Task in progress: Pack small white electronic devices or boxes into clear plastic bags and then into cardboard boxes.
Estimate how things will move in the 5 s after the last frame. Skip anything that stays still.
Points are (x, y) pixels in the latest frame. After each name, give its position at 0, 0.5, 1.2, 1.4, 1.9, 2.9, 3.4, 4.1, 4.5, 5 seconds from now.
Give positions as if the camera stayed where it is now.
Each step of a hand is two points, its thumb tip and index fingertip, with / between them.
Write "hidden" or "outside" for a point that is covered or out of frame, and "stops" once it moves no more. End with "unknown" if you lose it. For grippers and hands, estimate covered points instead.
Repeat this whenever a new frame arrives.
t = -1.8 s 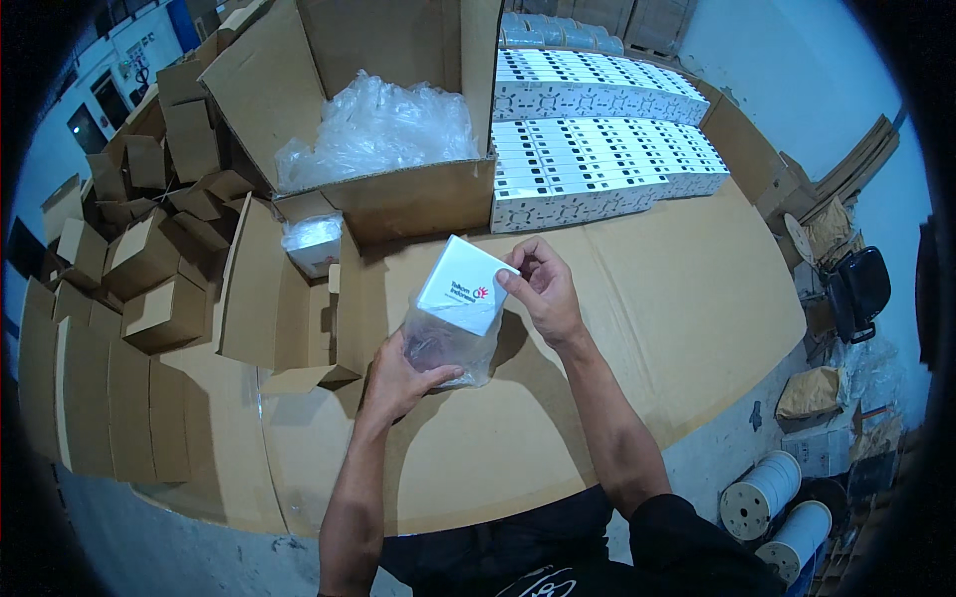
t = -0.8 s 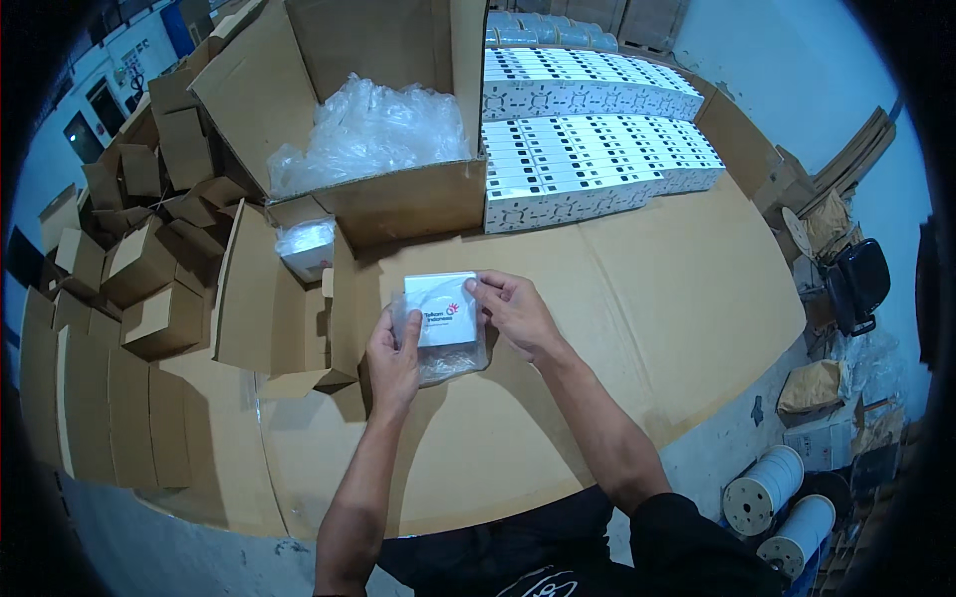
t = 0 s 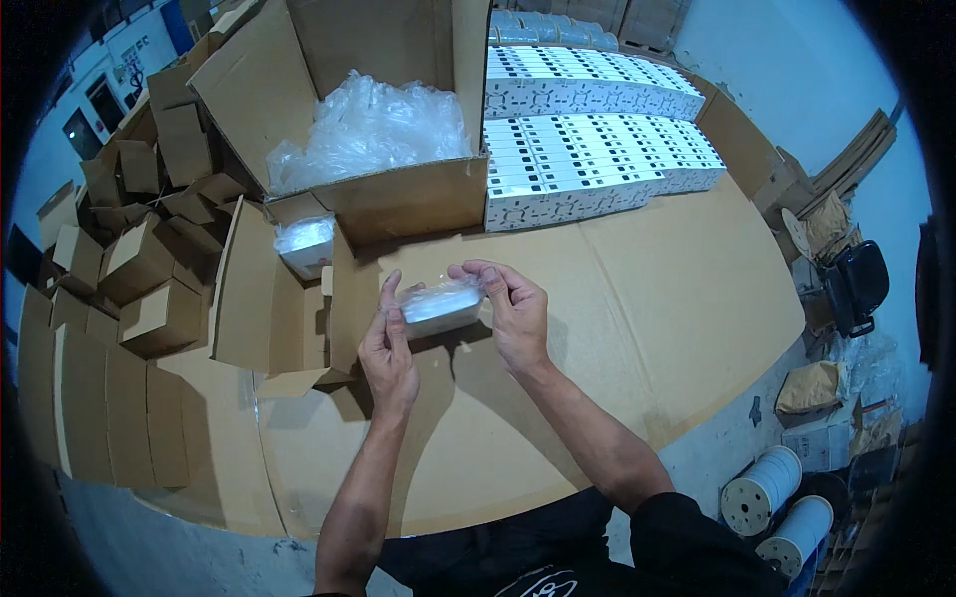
white square device with red logo: (441, 309) (435, 314) (441, 323) (443, 322) (444, 321) (453, 304) (304, 236) (313, 265) stops
clear plastic bag: (441, 304) (431, 308) (437, 315) (440, 317) (441, 317) (448, 304) (298, 237) (310, 261) stops
left hand: (394, 304)/(395, 274) (395, 300)/(385, 265) (413, 305)/(409, 305) (412, 303)/(410, 304) (415, 319)/(394, 318) (442, 357)/(411, 313) (455, 445)/(418, 404) (455, 457)/(422, 416) (453, 414)/(417, 369) (435, 344)/(426, 305)
right hand: (483, 267)/(463, 260) (451, 313)/(445, 268) (460, 296)/(468, 288) (461, 303)/(455, 264) (455, 322)/(440, 300) (476, 304)/(472, 281) (342, 230)/(342, 209) (333, 256)/(338, 245) (406, 268)/(402, 238) (622, 224)/(621, 218)

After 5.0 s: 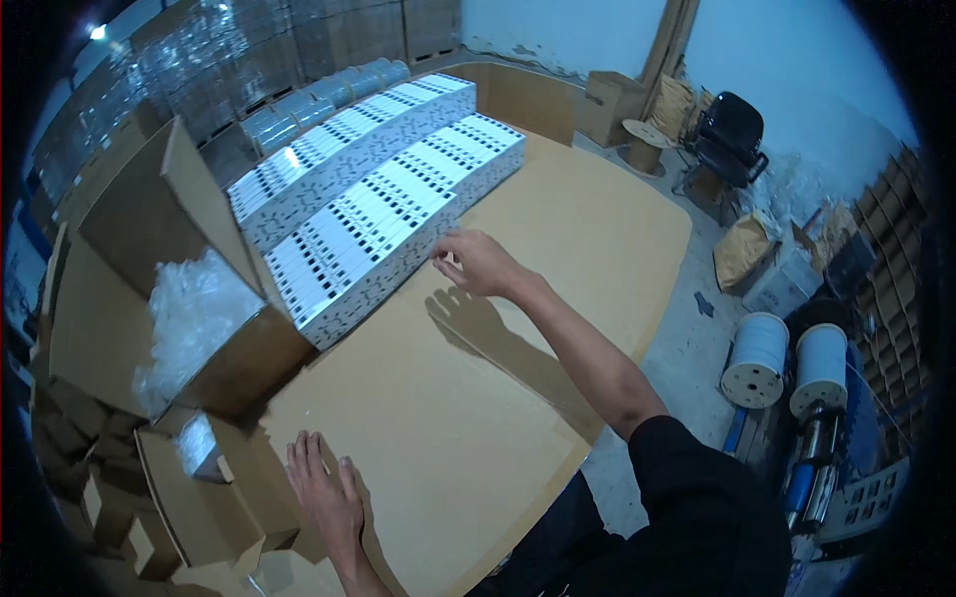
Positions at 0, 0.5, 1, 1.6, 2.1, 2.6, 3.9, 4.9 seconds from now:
white square device with red logo: hidden (446, 209) (453, 247) (325, 424) (306, 428) (316, 431) (307, 437) (307, 437)
left hand: (342, 465)/(314, 438) (338, 466)/(312, 438) (340, 466)/(314, 439) (318, 453)/(302, 436) (312, 449)/(286, 434) (320, 454)/(296, 439) (162, 285)/(156, 284) (100, 293)/(104, 292)
right hand: (438, 264)/(434, 259) (453, 220)/(438, 200) (474, 243)/(462, 228) (355, 416)/(336, 400) (351, 422)/(343, 403) (356, 424)/(338, 392) (371, 435)/(355, 408) (366, 400)/(353, 378)

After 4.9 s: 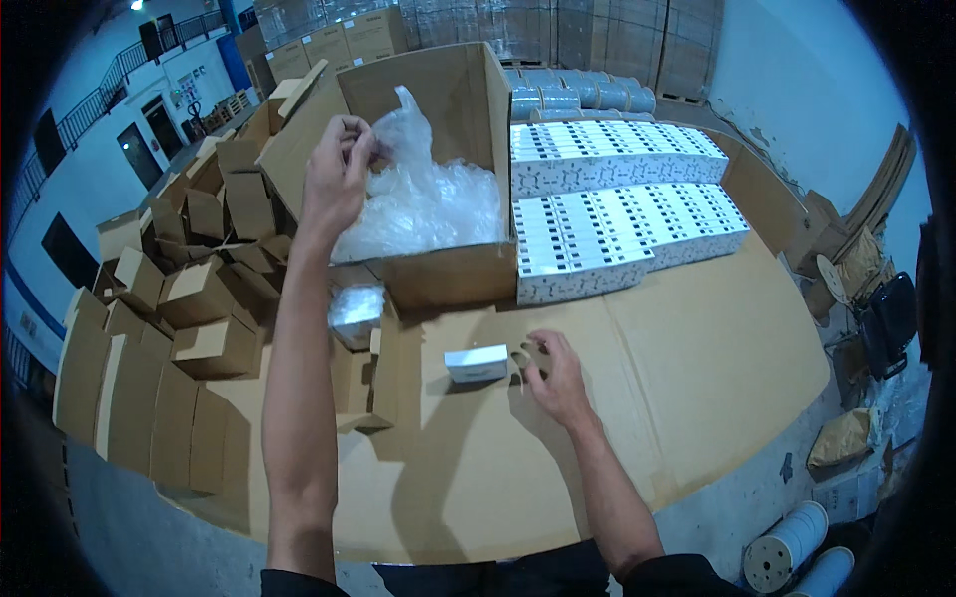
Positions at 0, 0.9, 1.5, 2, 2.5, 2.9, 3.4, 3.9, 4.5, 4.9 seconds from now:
clear plastic bag: (402, 133) (478, 433) (480, 420) (473, 414) (494, 438) (490, 413) (491, 422) (491, 416) (483, 421) (482, 422)
left hand: (364, 135)/(367, 137) (447, 390)/(462, 398) (431, 383)/(443, 395) (419, 377)/(429, 385) (451, 390)/(462, 401) (455, 400)/(458, 378) (458, 395)/(466, 393) (496, 428)/(483, 395) (490, 423)/(477, 392) (500, 443)/(486, 397)
right hand: (530, 363)/(532, 340) (475, 409)/(484, 398) (512, 393)/(509, 398) (514, 438)/(517, 440) (521, 436)/(505, 425) (530, 402)/(529, 411) (521, 395)/(508, 403) (545, 374)/(543, 365) (510, 410)/(508, 399) (496, 437)/(490, 420)

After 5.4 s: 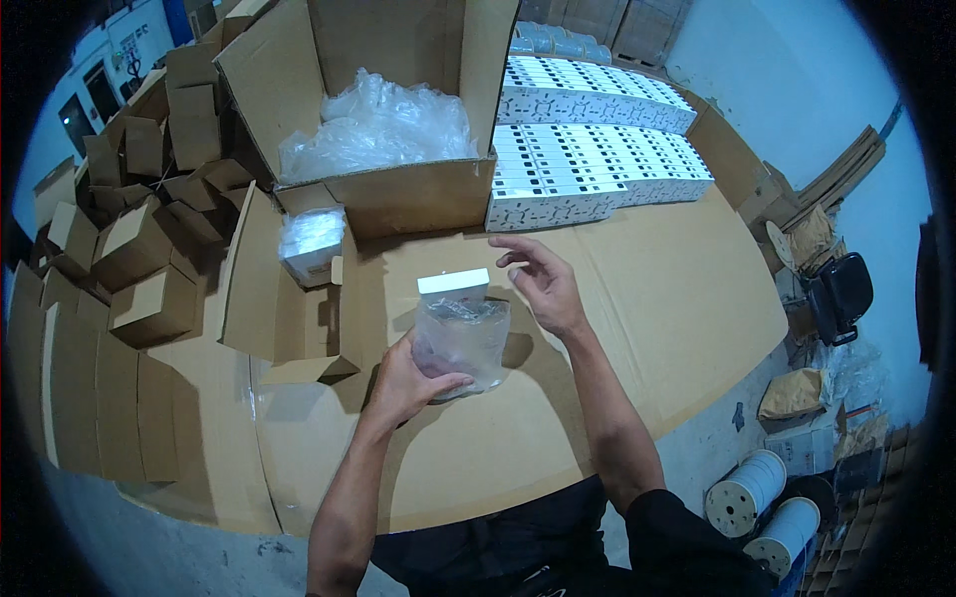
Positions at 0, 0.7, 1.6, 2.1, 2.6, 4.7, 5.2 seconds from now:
white square device with red logo: (453, 290) (478, 252) (463, 295) (446, 310) (452, 334) (450, 320) (447, 321)
clear plastic bag: (460, 345) (449, 335) (453, 338) (445, 341) (452, 342) (443, 316) (441, 317)
left hand: (468, 381)/(444, 335) (459, 371)/(435, 326) (460, 363)/(435, 328) (434, 324)/(428, 316) (414, 313)/(424, 304) (419, 313)/(405, 321) (419, 312)/(406, 316)
right hand: (506, 278)/(493, 242) (498, 269)/(504, 244) (495, 277)/(507, 265) (485, 282)/(486, 277) (474, 291)/(455, 293) (468, 309)/(472, 294) (471, 323)/(459, 312)

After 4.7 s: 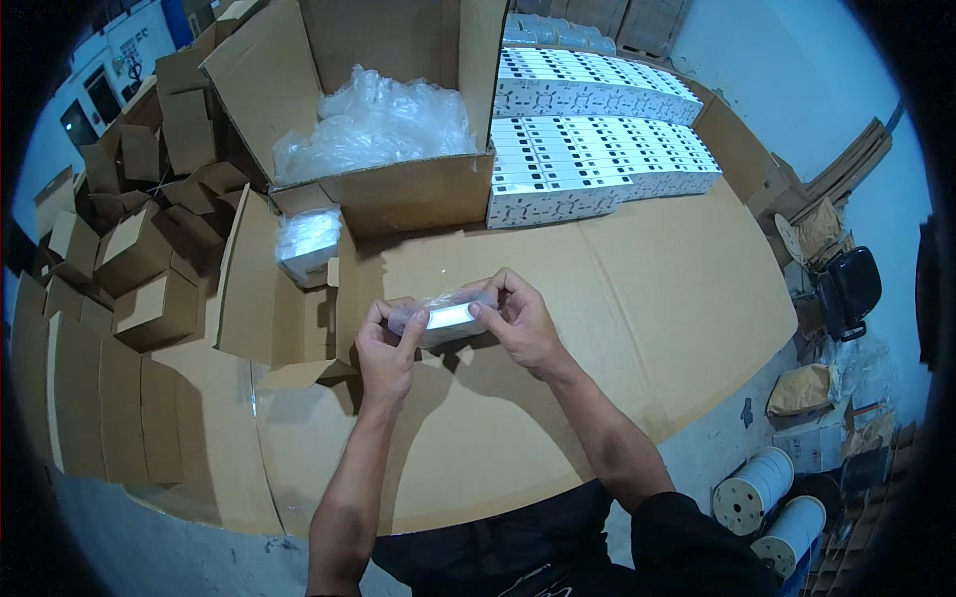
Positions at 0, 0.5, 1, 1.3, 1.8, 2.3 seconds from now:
white square device with red logo: (451, 321) (449, 322) (463, 318) (449, 316) (452, 317) (344, 213)
clear plastic bag: (447, 315) (444, 316) (449, 308) (447, 316) (448, 317) (339, 212)
left hand: (422, 312)/(408, 321) (421, 312)/(408, 316) (454, 340)/(455, 325) (444, 326)/(434, 302) (444, 331)/(420, 295) (461, 437)/(429, 391)
right hand: (472, 308)/(476, 293) (475, 323)/(463, 312) (475, 318)/(464, 303) (476, 311)/(469, 291) (482, 308)/(472, 289) (387, 218)/(384, 192)

